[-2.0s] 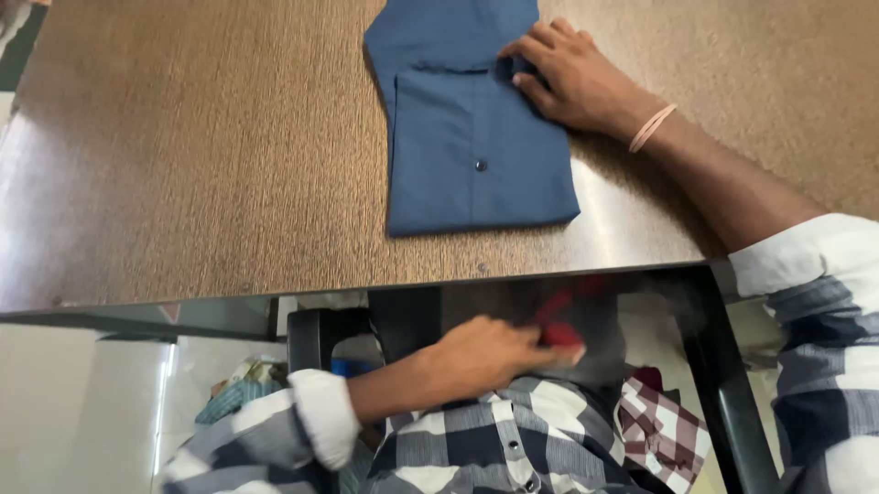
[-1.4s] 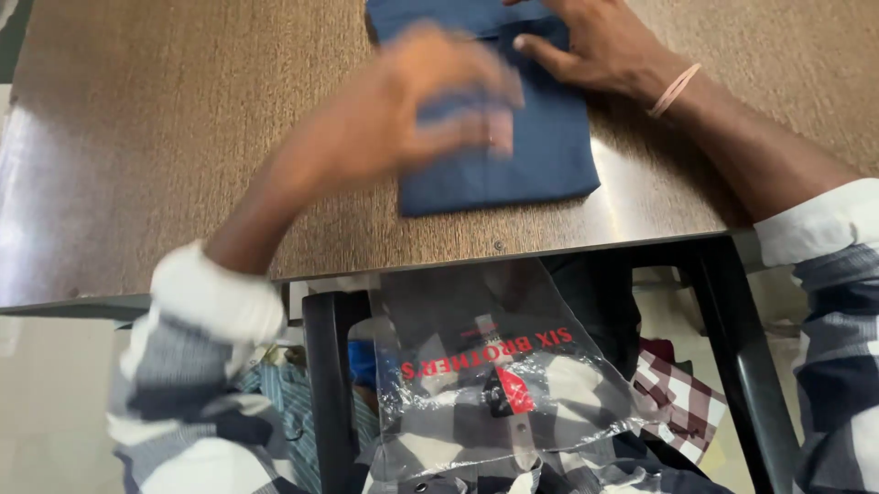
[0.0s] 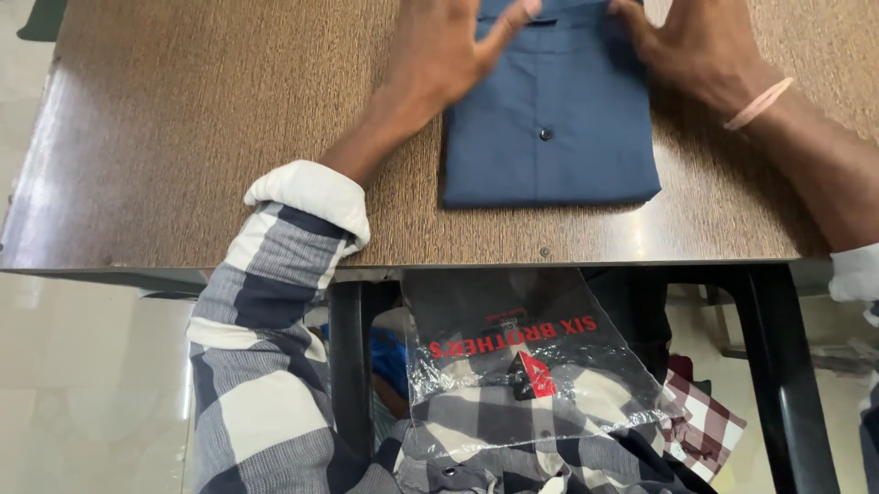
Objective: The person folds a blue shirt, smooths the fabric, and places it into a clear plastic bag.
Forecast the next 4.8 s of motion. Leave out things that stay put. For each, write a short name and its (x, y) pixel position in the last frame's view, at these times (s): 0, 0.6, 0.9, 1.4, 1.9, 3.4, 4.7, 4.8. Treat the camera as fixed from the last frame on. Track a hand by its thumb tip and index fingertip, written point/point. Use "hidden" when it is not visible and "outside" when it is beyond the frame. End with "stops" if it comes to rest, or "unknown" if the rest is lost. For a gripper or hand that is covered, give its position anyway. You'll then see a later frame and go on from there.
blue button-up shirt: (548, 89) (550, 67) (554, 52) (569, 23) (589, 50) (596, 54) (585, 81) (584, 83)
right hand: (608, 25)/outside (579, 56)/(567, 15) (608, 20)/(591, 21) (611, 39)/(609, 35) outside outside/(695, 5) outside unknown

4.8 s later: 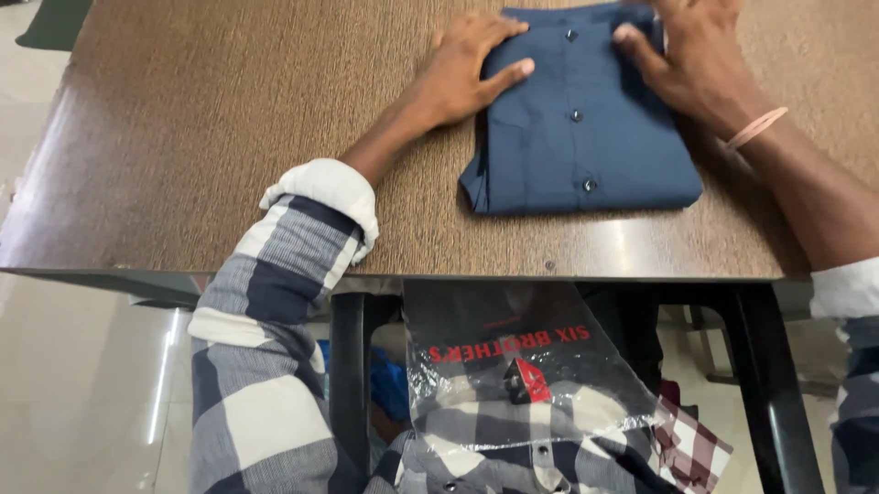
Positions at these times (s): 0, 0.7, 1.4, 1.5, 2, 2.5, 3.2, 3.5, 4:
left hand: (528, 67)/(516, 16) (525, 50)/(504, 5) (571, 130)/(567, 50) (570, 132)/(565, 48) stops

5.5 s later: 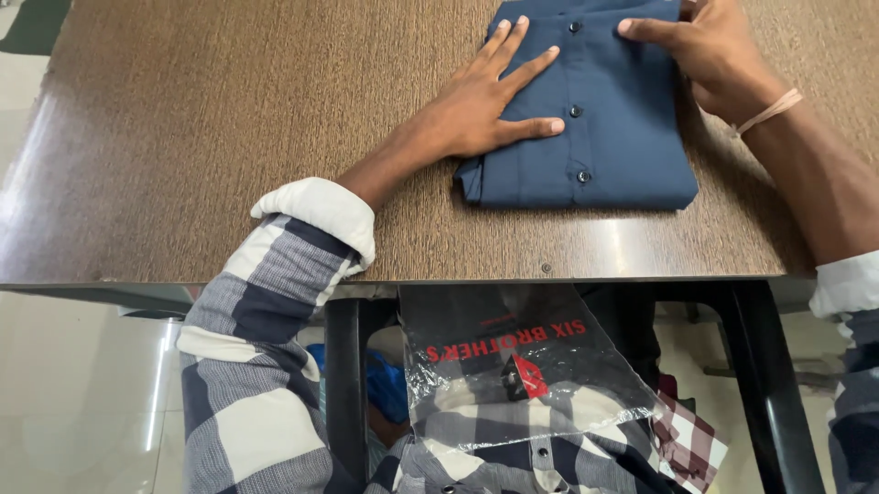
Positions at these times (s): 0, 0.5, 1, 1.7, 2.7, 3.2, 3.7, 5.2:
blue button-up shirt: (581, 104) (673, 57) (660, 38) (633, 77) (586, 100) (555, 81) (549, 83) (536, 93)
left hand: (555, 135)/(552, 51) (551, 100)/(548, 32) (542, 105)/(551, 0) (495, 81)/(554, 85) (480, 67)/(443, 47) (441, 45)/(405, 10) (444, 45)/(421, 27) unknown
right hand: (628, 31)/(637, 16) outside (630, 72)/(604, 56) (670, 16)/(700, 35) (659, 26)/(656, 35) (652, 28)/(654, 36) (642, 66)/(652, 40) (628, 90)/(640, 81)

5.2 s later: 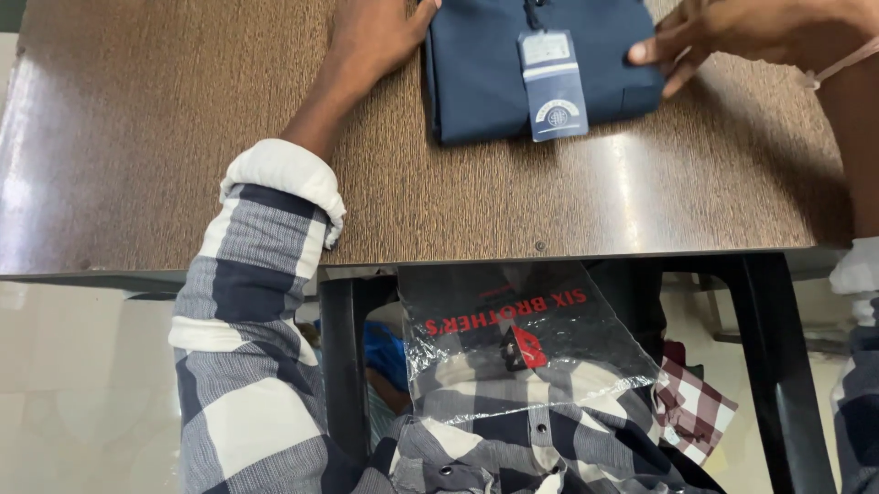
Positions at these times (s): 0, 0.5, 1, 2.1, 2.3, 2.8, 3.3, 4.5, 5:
right hand: (640, 45)/(655, 33) (658, 68)/(670, 72) unknown

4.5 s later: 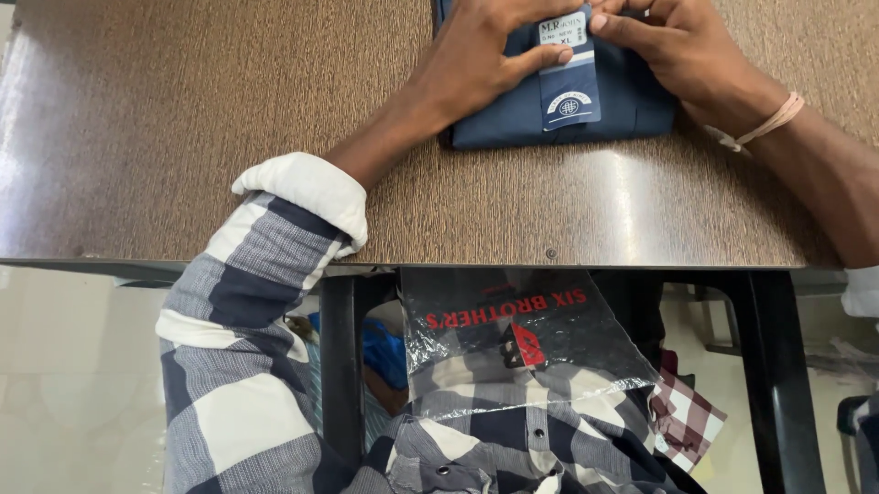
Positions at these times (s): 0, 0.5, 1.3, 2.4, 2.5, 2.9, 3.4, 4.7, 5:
left hand: (563, 61)/(571, 3) (567, 62)/(587, 18) (558, 36)/(564, 19) (564, 53)/(556, 37) (564, 50)/(555, 38) (559, 45)/(557, 33) (562, 46)/(564, 30) (553, 49)/(565, 26) unknown
right hand: (600, 23)/(602, 39) (598, 30)/(593, 40) (586, 39)/(584, 45) (583, 35)/(575, 48) (581, 35)/(576, 49) (588, 41)/(582, 55) (586, 45)/(583, 58) stops

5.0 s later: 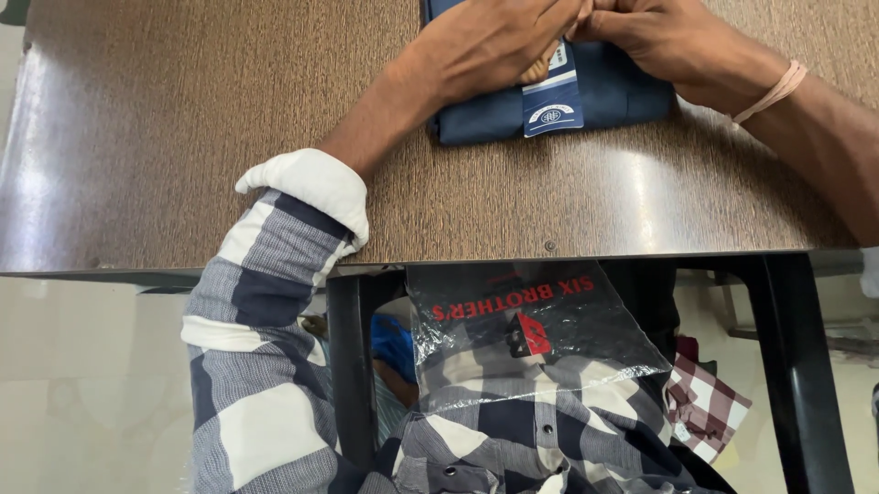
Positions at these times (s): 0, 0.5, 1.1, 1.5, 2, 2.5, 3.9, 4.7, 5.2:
blue button-up shirt: (549, 55) (548, 54) (542, 52) (540, 53) (538, 51) (543, 51) (593, 75) stops
clear plastic bag with red lettering: (527, 333) (527, 333) (527, 333) (527, 333) (527, 333) (527, 333) (527, 333) (526, 312) (606, 98)
right hand: (584, 23)/(584, 44) (580, 22)/(577, 40) (562, 62)/(572, 9) (561, 67)/(558, 48) (559, 62)/(558, 16) (592, 18)/outside (610, 4)/outside (621, 354)/(585, 329) outside

